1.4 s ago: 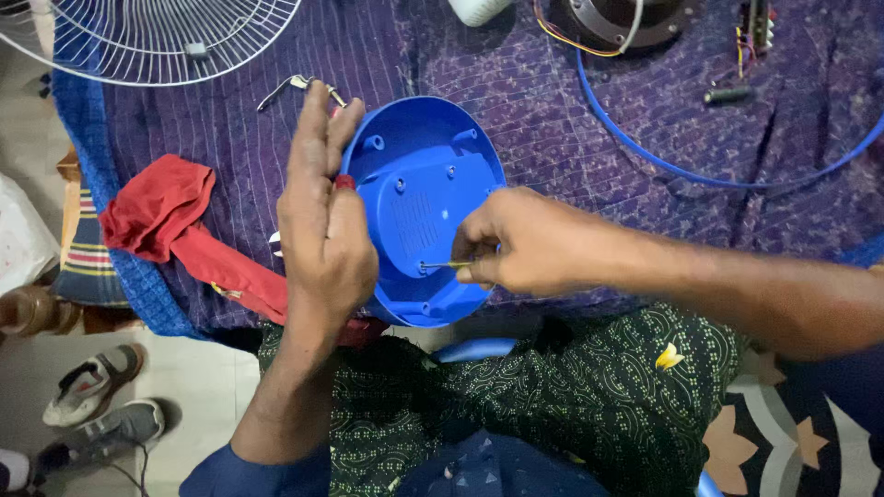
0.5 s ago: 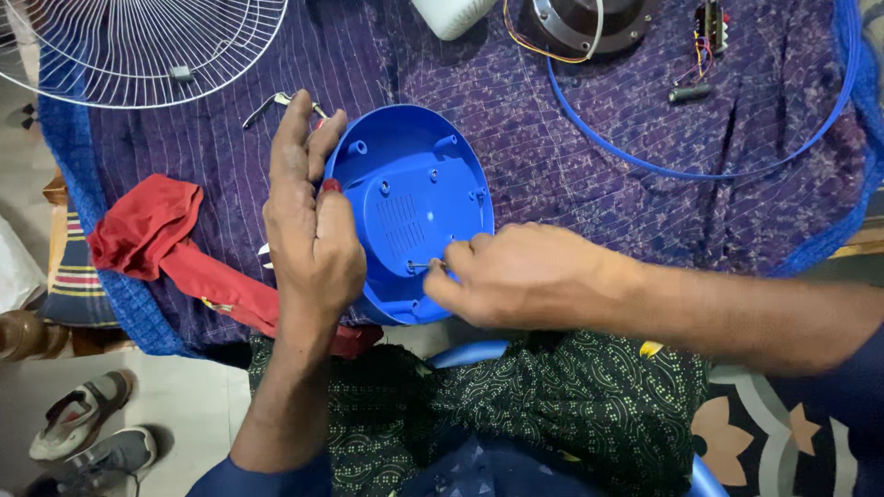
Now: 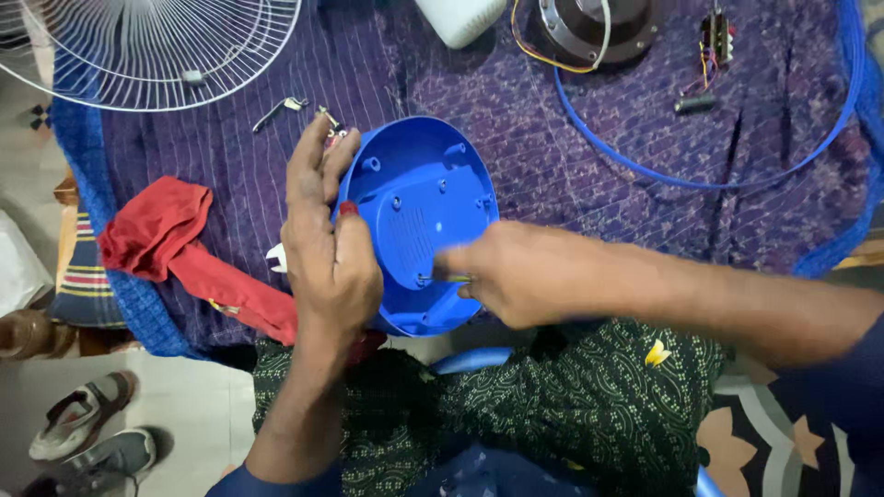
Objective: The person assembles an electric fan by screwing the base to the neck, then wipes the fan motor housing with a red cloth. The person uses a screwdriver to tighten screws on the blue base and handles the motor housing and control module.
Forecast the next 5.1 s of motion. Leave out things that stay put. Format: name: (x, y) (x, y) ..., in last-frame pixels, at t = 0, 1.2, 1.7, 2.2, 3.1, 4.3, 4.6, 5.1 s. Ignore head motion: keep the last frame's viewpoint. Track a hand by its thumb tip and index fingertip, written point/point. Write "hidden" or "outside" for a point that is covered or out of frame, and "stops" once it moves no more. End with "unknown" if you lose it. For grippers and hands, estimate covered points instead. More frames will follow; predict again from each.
yellow-handled screwdriver: (459, 279) (439, 196) (442, 195) (442, 196) (434, 198) (436, 193) (440, 207) (427, 208)
left hand: (344, 219)/(316, 122) (350, 223)/(332, 135) (347, 220)/(342, 137) (350, 221)/(347, 138) (351, 221)/(351, 139) (353, 219)/(354, 142) stops
right hand: (478, 295)/(439, 276) (459, 215)/(448, 193) (465, 218)/(449, 187) (466, 218)/(450, 191) (475, 214)/(448, 191) (464, 205)/(440, 182) (441, 211)/(438, 199) (472, 232)/(462, 213)

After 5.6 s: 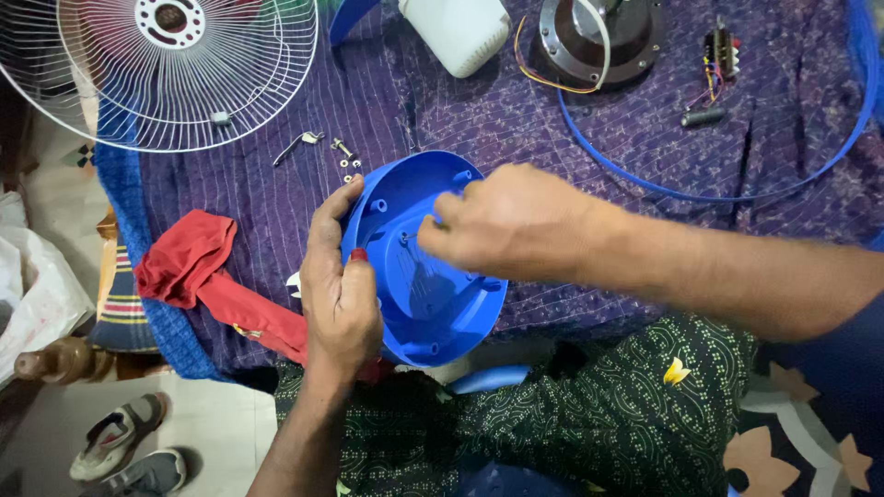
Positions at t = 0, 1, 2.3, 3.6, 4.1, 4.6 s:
yellow-handled screwdriver: (427, 240) (431, 244) (504, 204) stops
left hand: (354, 263)/(355, 185) (354, 272)/(353, 191) (423, 162)/(405, 162) (406, 157)/(407, 149) (409, 156)/(411, 150) (423, 157)/(422, 146)
right hand: (464, 245)/(449, 228) (429, 257)/(444, 262) (506, 214)/(503, 192) stops

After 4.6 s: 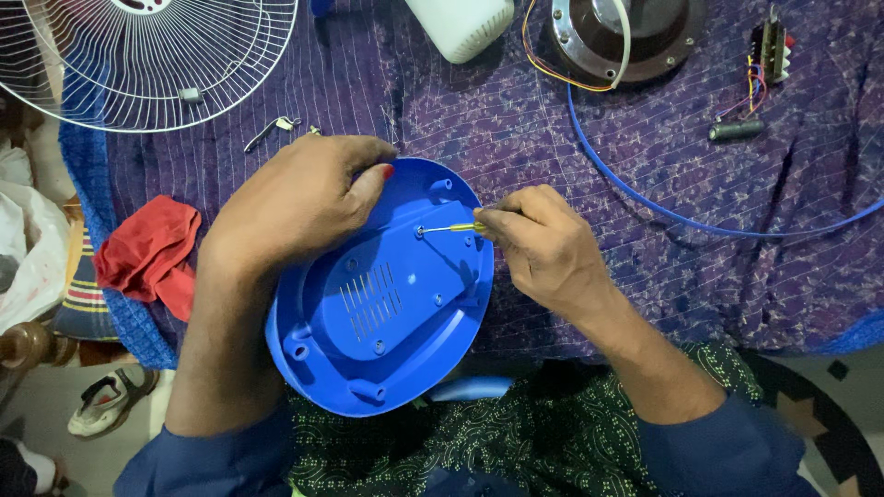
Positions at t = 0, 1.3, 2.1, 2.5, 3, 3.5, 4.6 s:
left hand: (385, 171)/(390, 153) (385, 178)/(397, 157) (347, 138)/(368, 134) (353, 148)/(373, 150) stops
right hand: (485, 230)/(480, 213) (489, 238)/(491, 218) (485, 238)/(487, 221) (482, 234)/(482, 215) (502, 234)/(490, 217) (494, 238)/(490, 216) (473, 246)/(483, 232)

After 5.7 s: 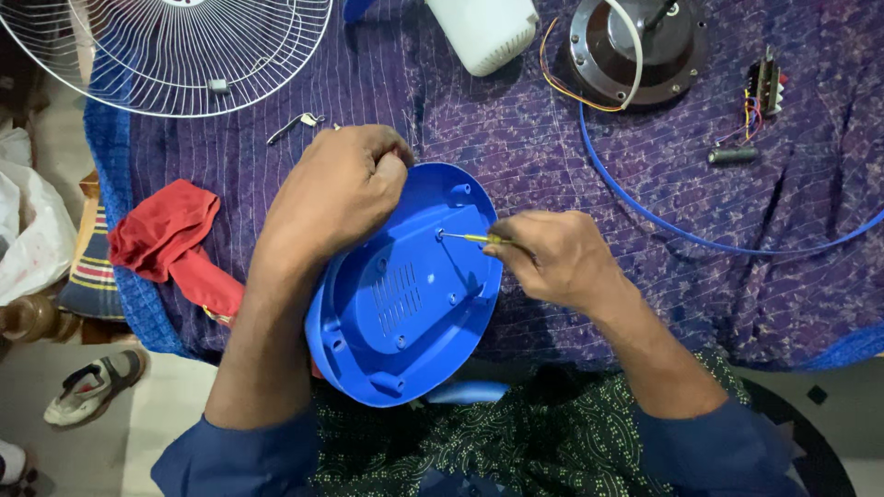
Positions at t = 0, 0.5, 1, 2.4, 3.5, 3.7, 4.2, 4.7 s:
yellow-handled screwdriver: (489, 240) (484, 245) (483, 247) (495, 294) (487, 295) (485, 295) (474, 298) (495, 298)
right hand: (489, 247)/(494, 236) (481, 258)/(482, 234) (483, 250)/(483, 247) (507, 305)/(489, 288) (493, 304)/(486, 290) (488, 299)/(487, 288) (500, 307)/(490, 296) (485, 306)/(488, 297)

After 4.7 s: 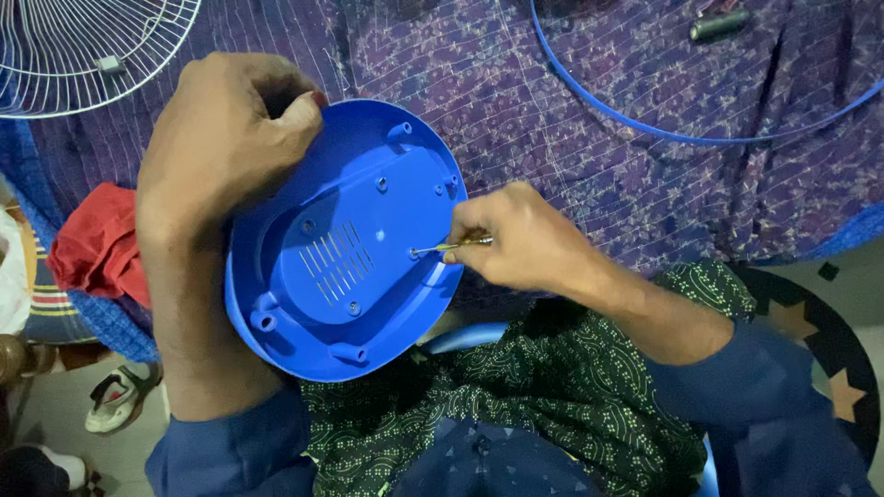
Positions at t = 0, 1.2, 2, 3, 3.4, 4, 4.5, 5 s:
yellow-handled screwdriver: (463, 244) (492, 176) (488, 180) (486, 184) (477, 187) (492, 176) (474, 180) (484, 178)
right hand: (453, 255)/(456, 245) (499, 179)/(499, 166) (497, 176)/(495, 165) (501, 184)/(491, 166) (478, 183)/(480, 177) (509, 167)/(503, 155) (504, 177)/(500, 174) (488, 176)/(494, 166)

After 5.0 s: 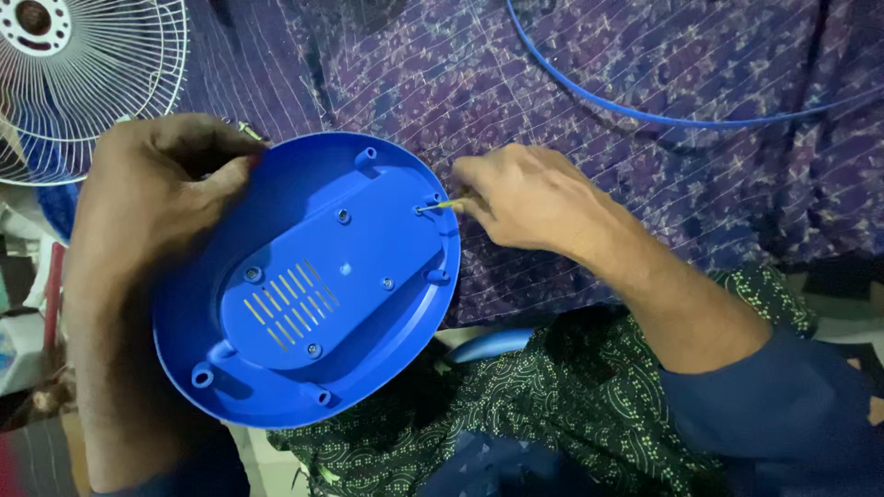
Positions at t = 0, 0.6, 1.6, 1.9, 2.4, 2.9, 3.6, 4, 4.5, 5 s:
blue fan base with white neck: (307, 280) (311, 288) (318, 287) (313, 274) (330, 246) (407, 200) (411, 237) (482, 229) (383, 172) (351, 114)
yellow-handled screwdriver: (454, 204) (448, 206) (458, 204) (451, 203) (457, 200) (460, 276) (488, 192) (504, 143) (530, 64) (498, 122)
left hand: (242, 164)/(251, 144) (253, 170)/(257, 146) (250, 175)/(257, 146) (232, 171)/(248, 143) (271, 87)/(279, 75) outside outside (697, 378)/(687, 283) (362, 273)/(350, 142) (274, 188)/(211, 117)
right hand: (457, 202)/(467, 189) (457, 211)/(459, 189) (455, 207)/(464, 194) (441, 207)/(455, 214) (422, 257)/(436, 206) (413, 330)/(418, 185) (444, 200)/(449, 141) (492, 119)/(510, 14) (465, 110)/(472, 14) (460, 129)/(459, 25)

